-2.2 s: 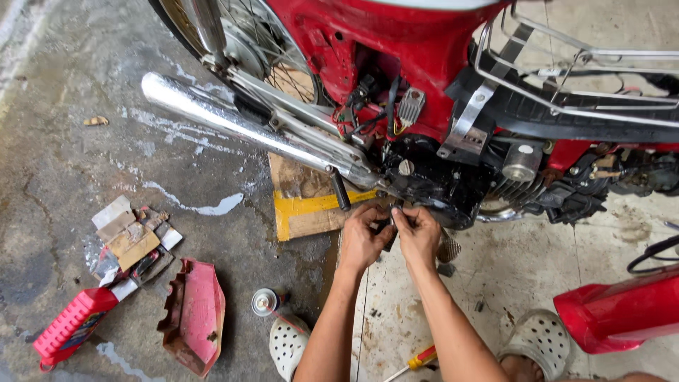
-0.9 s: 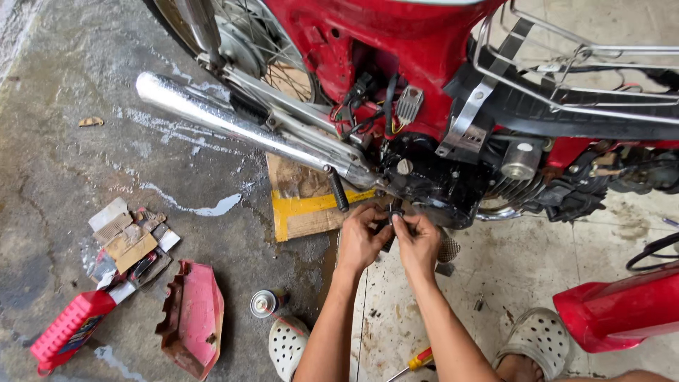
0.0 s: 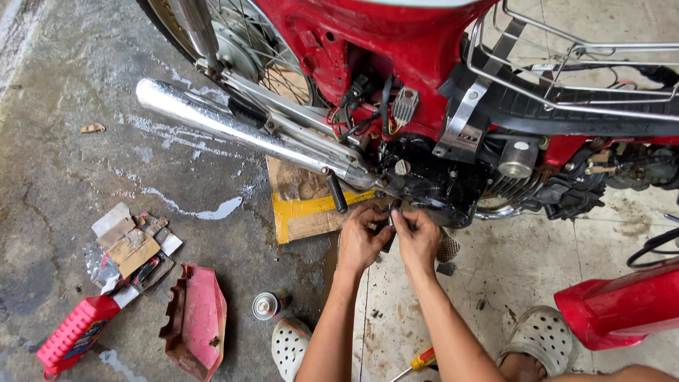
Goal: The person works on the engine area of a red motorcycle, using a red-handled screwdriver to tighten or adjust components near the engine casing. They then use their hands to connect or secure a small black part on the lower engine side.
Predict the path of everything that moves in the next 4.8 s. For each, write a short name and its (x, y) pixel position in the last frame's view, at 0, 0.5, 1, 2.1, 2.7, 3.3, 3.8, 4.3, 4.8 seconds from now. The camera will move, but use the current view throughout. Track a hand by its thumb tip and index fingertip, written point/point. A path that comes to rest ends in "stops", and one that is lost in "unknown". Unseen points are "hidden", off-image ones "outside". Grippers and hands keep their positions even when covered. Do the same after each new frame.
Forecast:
folded piece of dark gray sandpaper: (397, 210) (396, 212) (395, 210) (408, 229) (406, 218) stops
right hand: (394, 214)/(399, 216) (396, 215)/(400, 217) (392, 213)/(398, 216) (400, 228)/(406, 226) (400, 215)/(403, 214) (396, 219)/(401, 214) stops

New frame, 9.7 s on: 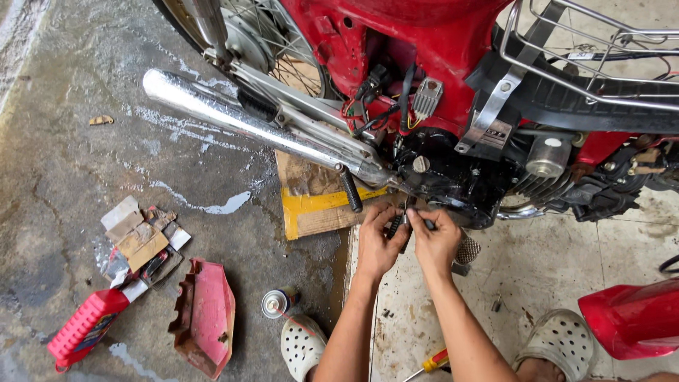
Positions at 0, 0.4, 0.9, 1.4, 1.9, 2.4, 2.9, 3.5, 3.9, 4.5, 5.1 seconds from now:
folded piece of dark gray sandpaper: (424, 222) (426, 226) (418, 217) (413, 213) (424, 226) (425, 223) (430, 218) (412, 213) stops
right hand: (411, 212)/(418, 215) (413, 214)/(418, 217) (420, 214)/(423, 213) (407, 218)/(411, 215) (420, 220)/(425, 208) (414, 237)/(426, 217) (422, 224)/(430, 215) (408, 219)/(414, 215) (412, 218)/(416, 222) (411, 209)/(415, 213) (408, 211)/(411, 212)

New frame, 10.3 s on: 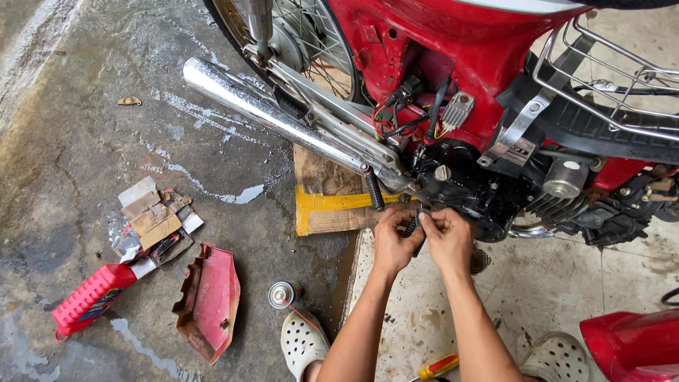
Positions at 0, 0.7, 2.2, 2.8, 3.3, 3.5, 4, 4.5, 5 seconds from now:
folded piece of dark gray sandpaper: (423, 213) (427, 217) (425, 215) (425, 209) (436, 227) stops
right hand: (423, 217)/(428, 217) (427, 220)/(430, 223) (426, 219)/(431, 223) (426, 212)/(430, 215) (440, 225)/(442, 224) (438, 224)/(437, 221) (441, 222)/(441, 218) (430, 228)/(438, 228) (439, 226)/(441, 225)

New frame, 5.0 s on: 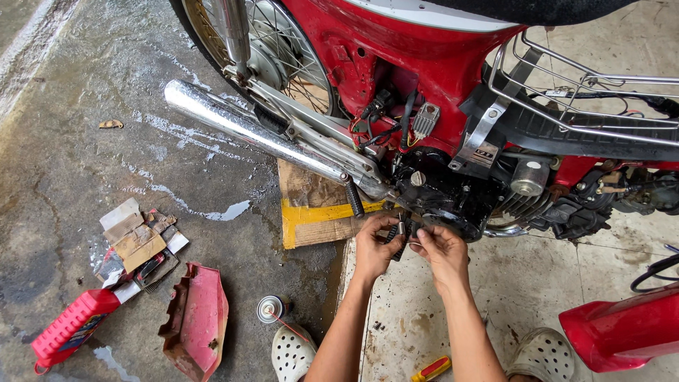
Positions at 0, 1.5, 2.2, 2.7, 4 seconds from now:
folded piece of dark gray sandpaper: (417, 231) (419, 218) (415, 219) (411, 214) (407, 213)
left hand: (401, 237)/(396, 223) (402, 235)/(396, 219) (404, 234)/(397, 222) (405, 231)/(398, 219) (403, 224)/(395, 218)
right hand: (418, 230)/(421, 230) (406, 220)/(408, 228) (403, 222)/(412, 238) (402, 220)/(412, 233) (397, 217)/(411, 230)

